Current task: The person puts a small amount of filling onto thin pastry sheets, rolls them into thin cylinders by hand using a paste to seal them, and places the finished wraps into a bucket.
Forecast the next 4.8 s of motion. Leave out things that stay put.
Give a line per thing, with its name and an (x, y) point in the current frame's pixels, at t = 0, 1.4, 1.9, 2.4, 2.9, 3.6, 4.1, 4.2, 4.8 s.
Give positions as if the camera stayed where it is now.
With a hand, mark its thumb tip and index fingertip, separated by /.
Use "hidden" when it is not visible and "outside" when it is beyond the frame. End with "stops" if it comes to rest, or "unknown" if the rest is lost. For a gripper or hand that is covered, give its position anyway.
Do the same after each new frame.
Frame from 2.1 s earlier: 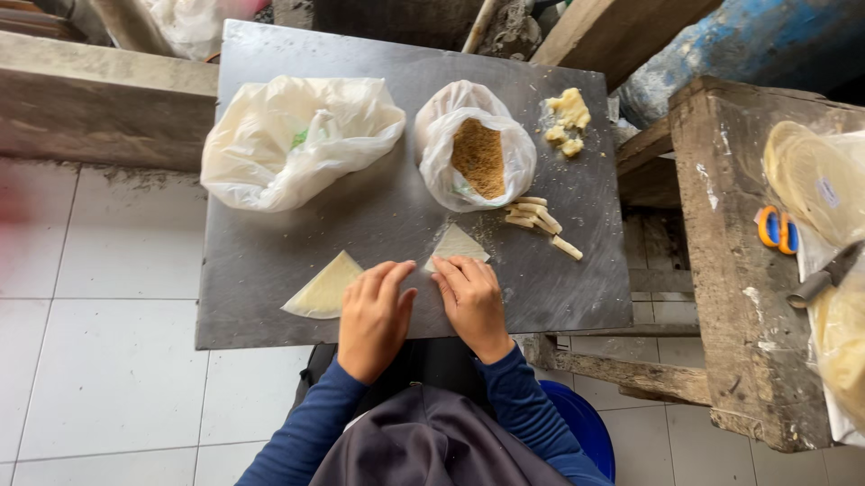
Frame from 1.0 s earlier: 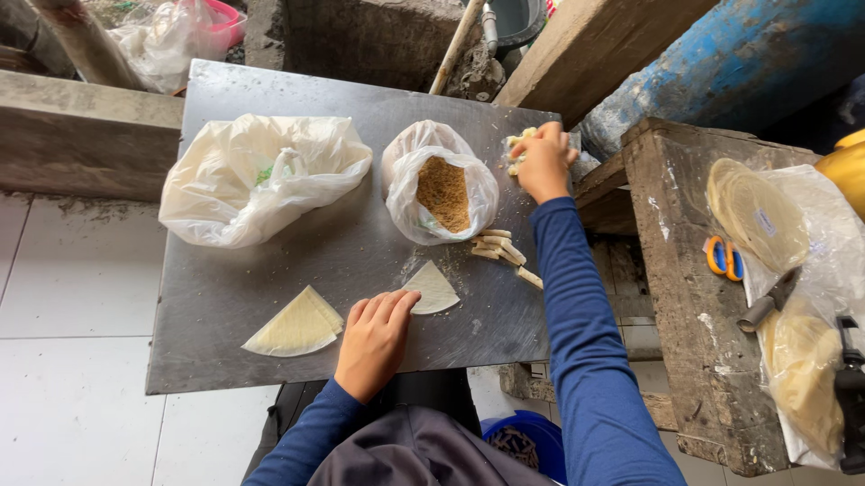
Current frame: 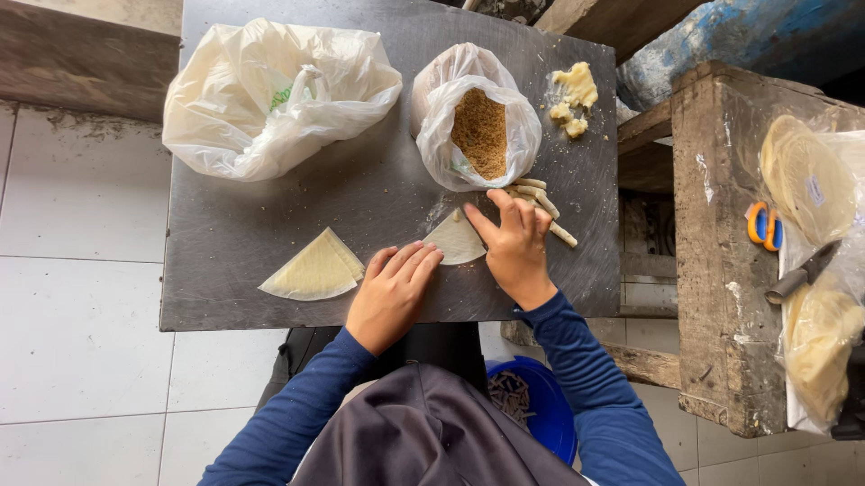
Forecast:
left hand: (421, 282)/(436, 250) (423, 270)/(420, 240) (423, 261)/(418, 228) (415, 260)/(426, 226) (428, 253)/(419, 212) (450, 265)/(456, 228) (439, 262)/(461, 229) (439, 260)/(462, 229) (446, 238)/(440, 205)
right hand: (491, 226)/(468, 208) (480, 143)/(480, 102) (454, 246)/(454, 207) (463, 246)/(453, 214) (478, 252)/(496, 218) (463, 253)/(480, 218) (459, 257)/(476, 221) (458, 258)/(483, 220) (454, 239)/(474, 183)

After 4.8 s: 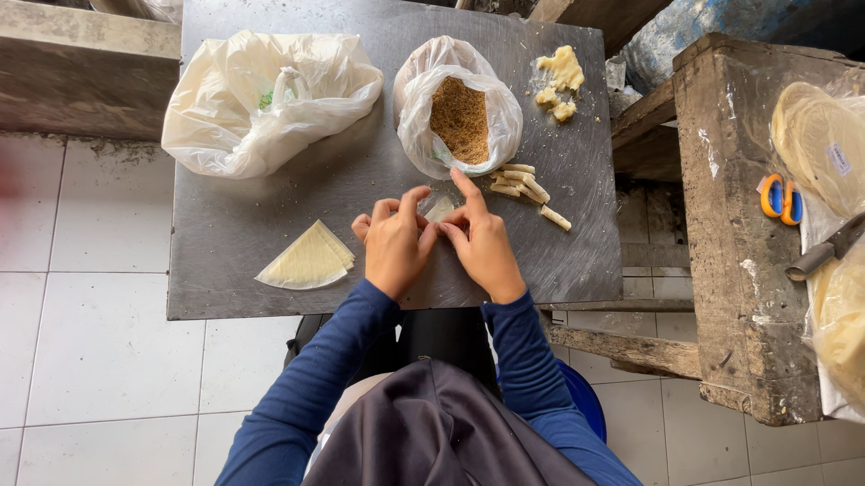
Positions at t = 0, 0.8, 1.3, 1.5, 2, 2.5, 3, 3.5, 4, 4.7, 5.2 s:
thin triangular pastry wrapper: (439, 212) (444, 215) (444, 225) (442, 230) (443, 249) (438, 231) (499, 209) (526, 244) stops
thin triangular pastry wrapper: hidden hidden hidden hidden hidden hidden hidden (331, 250) (434, 240) stops
left hand: (435, 224)/(426, 192) (433, 224)/(433, 192) (433, 235)/(428, 204) (433, 236)/(431, 204) (436, 256)/(425, 227) (340, 239)/(314, 199) (273, 284)/(244, 255) (334, 246)/(311, 209) (410, 251)/(411, 225) (418, 267)/(426, 246) (417, 269)/(425, 248)
right hand: (443, 225)/(458, 169) (447, 227)/(469, 177) (446, 232)/(462, 191) (444, 233)/(458, 199) (450, 249)/(460, 225) (443, 224)/(457, 191) (466, 215)/(484, 187) (343, 264)/(365, 214) (483, 255)/(472, 206) (459, 223)/(447, 204) (458, 222)/(446, 206)

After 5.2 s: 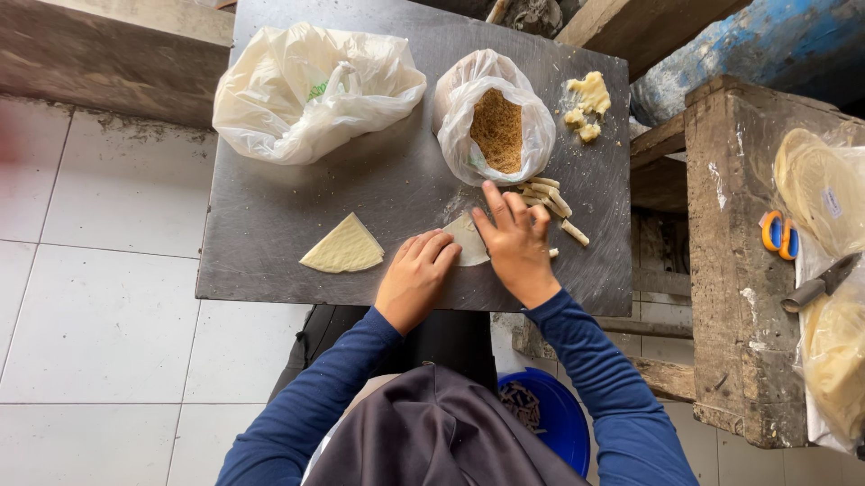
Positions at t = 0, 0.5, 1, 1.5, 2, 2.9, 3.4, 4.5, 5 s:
thin triangular pastry wrapper: (465, 240) (457, 242) (457, 242) (457, 242) (467, 234) (482, 229) (491, 233) (481, 234) (475, 238)
left hand: (443, 267)/(453, 248) (428, 251)/(422, 219) (438, 246)/(434, 212) (437, 243)/(432, 208) (448, 242)/(450, 210) (460, 262)/(472, 212) (461, 240)/(466, 200) (465, 244)/(466, 211) (458, 240)/(463, 211)
right hand: (485, 225)/(475, 208) (475, 138)/(487, 81) (506, 155)/(523, 111) (457, 238)/(452, 201) (481, 248)/(496, 214) (479, 249)/(492, 213) (469, 260)/(497, 213) (473, 240)/(497, 197) (472, 239)/(502, 195)

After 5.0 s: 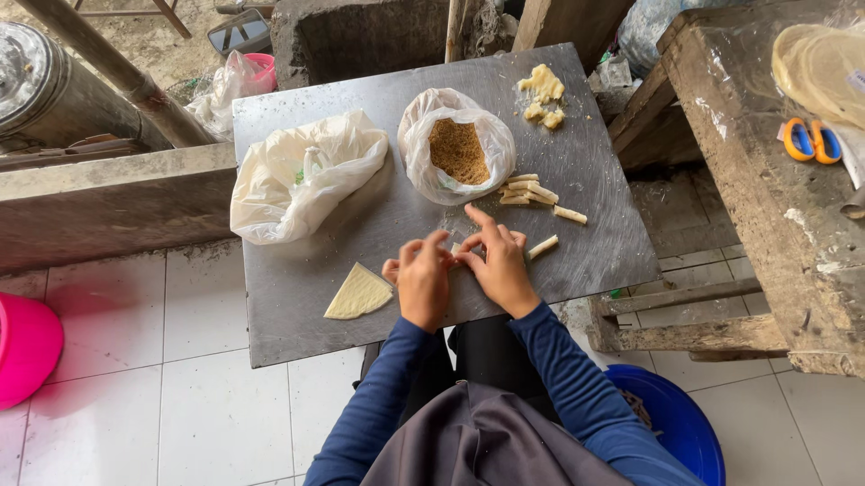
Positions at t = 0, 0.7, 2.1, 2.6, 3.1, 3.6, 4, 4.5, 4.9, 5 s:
thin triangular pastry wrapper: (456, 254) (445, 254) (500, 229) stops
thin triangular pastry wrapper: hidden hidden (333, 296) (440, 240) (442, 252) (441, 246) (449, 249) (449, 252) (446, 255) (443, 256)
stack of triangular pastry sheets: (358, 293) (358, 293) (346, 312) (342, 296) stops
left hand: (448, 260)/(443, 234) (441, 244)/(422, 215) (330, 304)/(300, 285) (351, 300)/(328, 278) (453, 294)/(453, 265) (454, 280)/(461, 256) (445, 287)/(448, 264) stops
right hand: (459, 256)/(470, 209) (445, 236)/(461, 196) (350, 301)/(339, 275) (455, 253)/(439, 234) (549, 134)/(526, 111) (518, 92)/(510, 94) (520, 209)/(486, 202) (471, 243)/(455, 231) (466, 251)/(447, 236) (466, 252)/(447, 236)

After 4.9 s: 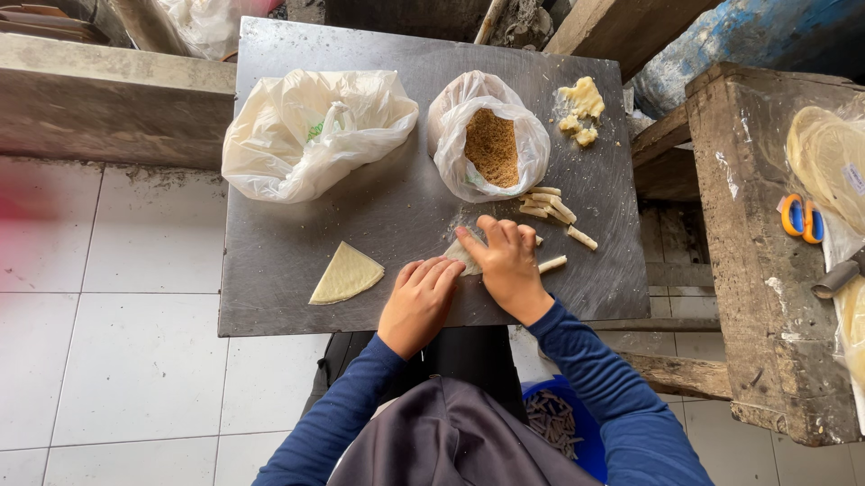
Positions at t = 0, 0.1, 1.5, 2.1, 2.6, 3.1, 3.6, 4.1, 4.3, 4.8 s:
left hand: (450, 286)/(460, 263) (450, 286)/(459, 264) (442, 273)/(440, 245) (439, 270)/(422, 230) (458, 273)/(450, 234) (465, 278)/(467, 244) (465, 274)/(470, 242) (459, 252)/(454, 223) (454, 249)/(445, 212) (457, 249)/(450, 220)
right hand: (477, 250)/(459, 231) (477, 251)/(461, 231) (492, 155)/(507, 108) (464, 257)/(450, 219) (491, 261)/(500, 218) (477, 267)/(492, 231) (471, 270)/(488, 231) (466, 252)/(472, 206) (462, 249)/(468, 197) (469, 250)/(482, 205)

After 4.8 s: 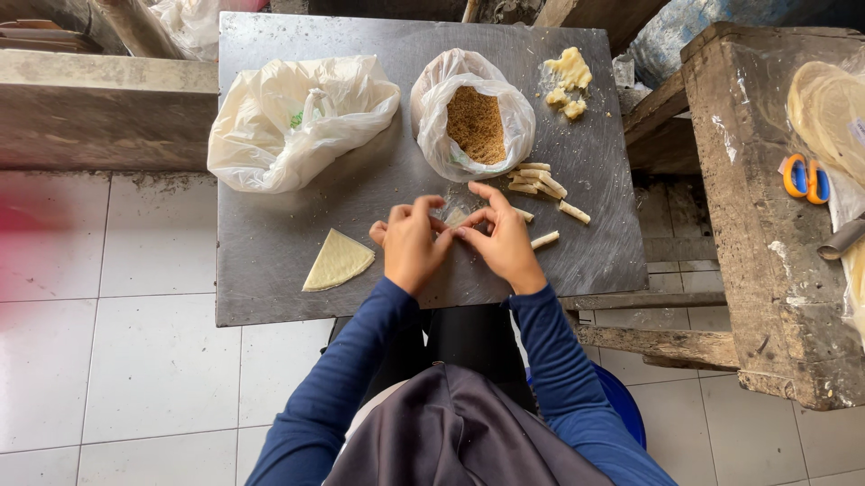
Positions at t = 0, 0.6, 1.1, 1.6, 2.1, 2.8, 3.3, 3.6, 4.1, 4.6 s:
thin triangular pastry wrapper: (456, 220) (453, 232) (453, 234) (452, 219) (438, 230) (536, 208) stops
thin triangular pastry wrapper: hidden hidden hidden hidden hidden hidden (337, 241) (449, 238) (451, 244) (442, 242)
left hand: (448, 229)/(439, 201) (445, 236)/(442, 212) (446, 245)/(444, 219) (445, 209)/(426, 173) (358, 279)/(337, 248) (367, 271)/(351, 245) (338, 251)/(313, 229) (441, 247)/(444, 217) (430, 273)/(437, 252) (426, 274)/(435, 250)
right hand: (459, 229)/(471, 183) (460, 235)/(469, 193) (460, 245)/(469, 208) (451, 206)/(475, 166) (443, 229)/(446, 191) (530, 218)/(553, 183) (552, 235)/(580, 205) (553, 242)/(580, 213) (484, 244)/(452, 226) (459, 227)/(449, 206)

